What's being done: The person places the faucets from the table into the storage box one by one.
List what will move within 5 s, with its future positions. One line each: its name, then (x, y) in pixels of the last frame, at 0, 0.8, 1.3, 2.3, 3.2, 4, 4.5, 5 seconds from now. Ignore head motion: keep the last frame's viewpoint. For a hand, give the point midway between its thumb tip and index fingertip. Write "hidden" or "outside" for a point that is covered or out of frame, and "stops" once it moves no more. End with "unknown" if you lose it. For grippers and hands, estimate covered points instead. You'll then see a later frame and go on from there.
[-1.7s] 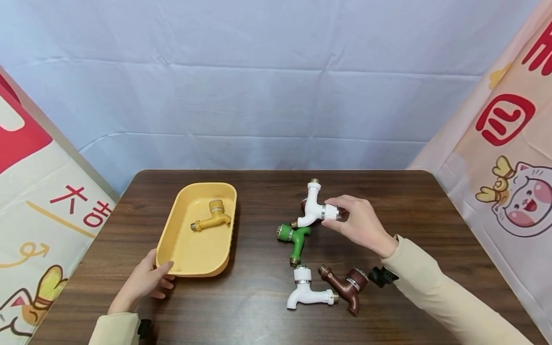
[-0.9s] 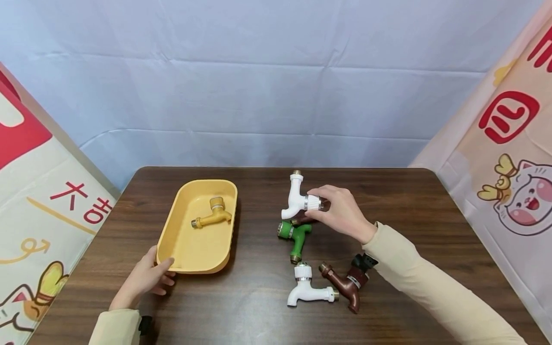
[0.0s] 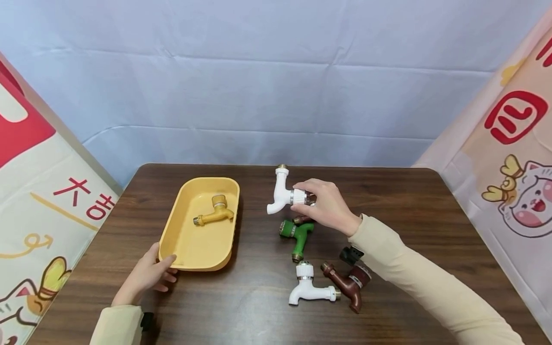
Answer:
white faucet: (282, 196) (269, 195) (261, 192) (241, 193) (216, 195) (206, 194) (200, 194) (194, 193)
right hand: (299, 198) (286, 197) (278, 195) (257, 194) (232, 196) (221, 195) (213, 194) (206, 192)

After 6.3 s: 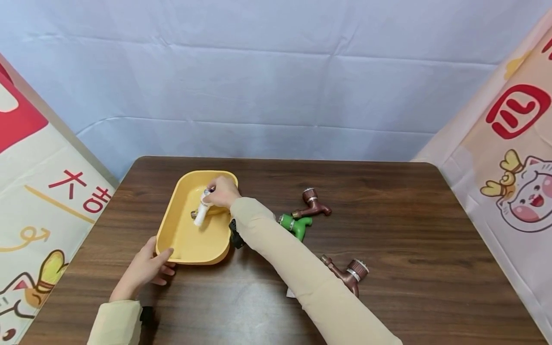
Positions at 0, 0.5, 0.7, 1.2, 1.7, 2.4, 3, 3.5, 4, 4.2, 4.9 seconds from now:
right hand: (212, 195) (220, 190) (219, 189) (220, 187) (225, 189) (233, 188) (237, 194) (247, 201) (256, 209) (258, 212) (271, 223)

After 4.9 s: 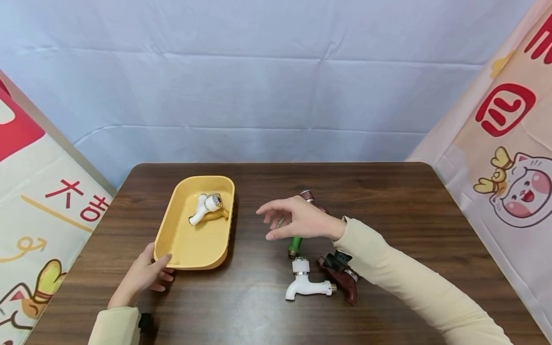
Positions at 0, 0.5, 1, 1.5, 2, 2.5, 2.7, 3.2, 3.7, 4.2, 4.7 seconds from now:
right hand: (268, 225) (283, 229) (294, 236) (306, 238) (315, 240) (327, 242) (331, 245) (341, 247) (349, 258) (353, 266) (361, 272)

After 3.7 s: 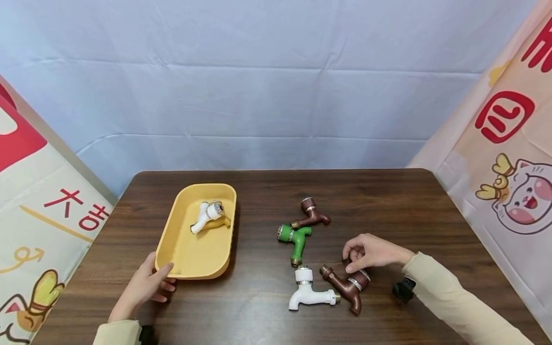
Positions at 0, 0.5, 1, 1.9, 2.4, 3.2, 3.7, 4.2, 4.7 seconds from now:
brown faucet: (348, 288) (348, 288) (348, 288) (348, 287) (348, 289) (348, 281) (345, 274) (342, 270) (335, 263)
right hand: (352, 265) (356, 273) (363, 280) (365, 280) (365, 280) (365, 273) (363, 266) (361, 261) (354, 256)

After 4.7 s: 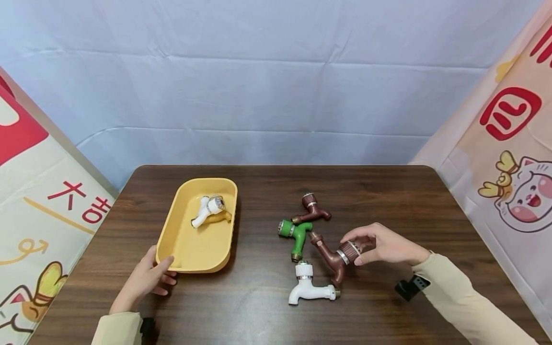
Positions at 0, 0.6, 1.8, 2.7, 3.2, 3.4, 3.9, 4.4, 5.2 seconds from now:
brown faucet: (335, 260) (323, 253) (302, 239) (290, 232) (284, 228) (280, 226) (268, 224) (259, 224) (241, 221)
right hand: (354, 252) (343, 245) (324, 233) (312, 225) (305, 222) (302, 221) (290, 217) (280, 217) (262, 215)

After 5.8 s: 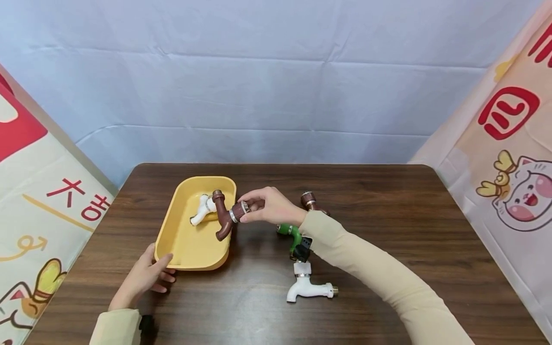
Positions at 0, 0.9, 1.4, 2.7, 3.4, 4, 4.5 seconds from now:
brown faucet: (226, 218) (210, 220) (213, 235) (203, 244) stops
right hand: (246, 212) (229, 214) (227, 227) (238, 225) (252, 227) (262, 225) (275, 225)

